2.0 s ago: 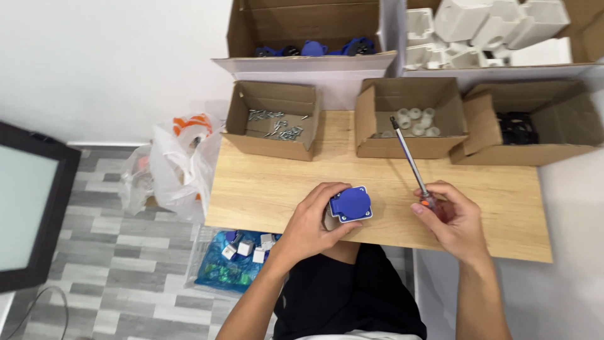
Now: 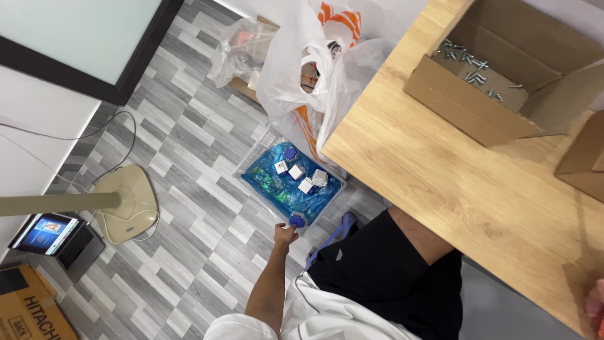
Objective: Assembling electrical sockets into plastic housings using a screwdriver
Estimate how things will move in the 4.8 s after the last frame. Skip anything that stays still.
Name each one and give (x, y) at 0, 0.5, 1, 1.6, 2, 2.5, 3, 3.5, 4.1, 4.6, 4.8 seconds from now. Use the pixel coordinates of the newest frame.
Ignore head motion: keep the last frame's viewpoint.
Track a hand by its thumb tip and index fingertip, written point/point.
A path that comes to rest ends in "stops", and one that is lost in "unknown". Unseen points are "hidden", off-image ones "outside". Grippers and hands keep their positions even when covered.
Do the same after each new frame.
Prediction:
assembled blue socket in white housing: (297, 221) (277, 192) stops
orange-handled screwdriver: hidden (602, 256) (573, 259) (577, 252) (569, 249) (578, 248) (579, 244) (555, 254) (559, 229) (569, 230) (569, 230)
blue socket with black back: hidden hidden hidden hidden hidden outside outside outside (545, 251) (550, 260) (548, 263)
left hand: (297, 223)/(284, 224) (339, 221)/(332, 212) outside/(511, 309) outside outside outside outside outside (521, 257)/(569, 249) (522, 263)/(553, 259) (520, 261)/(547, 260)

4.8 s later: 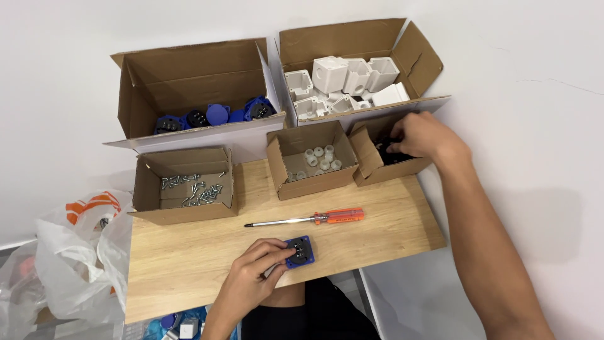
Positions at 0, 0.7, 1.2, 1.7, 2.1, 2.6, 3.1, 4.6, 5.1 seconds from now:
black rubber gasket: hidden (389, 145) (400, 148) (343, 219) (303, 240) (300, 249) (300, 251) (299, 245) (299, 245)
left hand: (289, 264)/(295, 251) (288, 263)/(295, 252) (291, 265)/(295, 252) (298, 272)/(289, 236) (302, 284)/(291, 236) (299, 273)/(293, 229) (307, 283)/(298, 227) (297, 267)/(293, 248) (293, 260)/(291, 251)
right hand: (392, 151)/(393, 139) (407, 146)/(388, 146) (411, 148)/(414, 146) (357, 224)/(359, 222) (313, 252)/(310, 251) (311, 260)/(310, 259) (313, 261)/(312, 259) (312, 260)/(310, 242) (321, 250)/(311, 250)

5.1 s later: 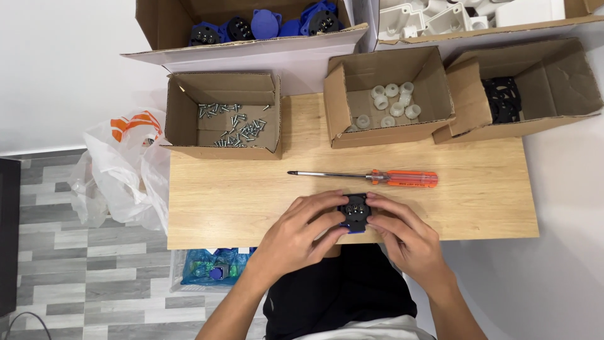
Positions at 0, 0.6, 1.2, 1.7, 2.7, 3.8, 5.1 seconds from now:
blue socket with black back: (355, 213) (357, 212) (358, 214) (359, 217) (364, 214) (372, 223) (366, 215)
black rubber gasket: (355, 212) (357, 210) (358, 213) (359, 216) (364, 217) (372, 227) (365, 218)
left hand: (347, 230)/(344, 219) (334, 218)/(342, 226) (338, 221)/(350, 229) (341, 230)/(345, 235) (366, 234)/(360, 195) (363, 220)/(363, 212) (353, 236)/(375, 188)
right hand: (379, 220)/(368, 219) (386, 219)/(371, 222) (387, 219)/(370, 224) (386, 222)/(375, 229) (380, 209)/(373, 196) (383, 219)/(380, 206) (378, 229)/(375, 200)

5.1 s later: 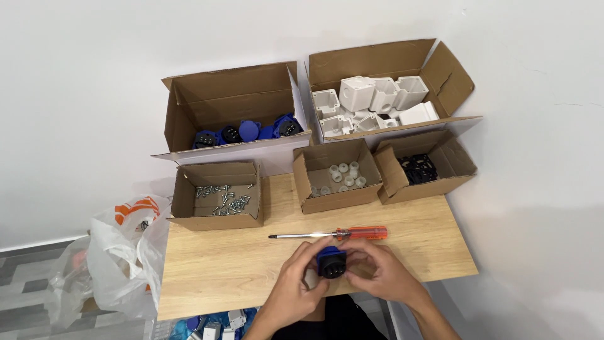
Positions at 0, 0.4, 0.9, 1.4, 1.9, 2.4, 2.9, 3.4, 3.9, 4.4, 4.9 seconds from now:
blue socket with black back: (331, 262) (306, 262) (309, 269) (309, 266) (291, 253) (263, 259) (300, 264) (312, 265) (315, 264) stops
black rubber gasket: (331, 264) (306, 264) (311, 269) (311, 266) (292, 253) (267, 259) hidden hidden hidden hidden hidden
white plastic housing: (357, 93) (357, 93) (349, 97) (356, 91) (369, 225) (321, 271) (322, 271) (313, 273) (314, 272) (321, 273) (321, 274)
left hand: (323, 281)/(333, 236) (306, 282)/(314, 243) (306, 290)/(318, 245) (311, 283)/(316, 240) (303, 269)/(291, 232) (276, 285)/(254, 243) (305, 286)/(299, 254) (316, 284)/(310, 254) (317, 279)/(314, 261) (330, 278)/(332, 259) (326, 303)/(332, 256)
right hand: (344, 275)/(338, 249) (329, 255)/(321, 232) (363, 116)/(333, 80) (380, 91)/(353, 75) (363, 254)/(379, 205) (326, 292)/(325, 255) (317, 290)/(315, 243) (317, 289)/(317, 248) (319, 287)/(316, 246) stops

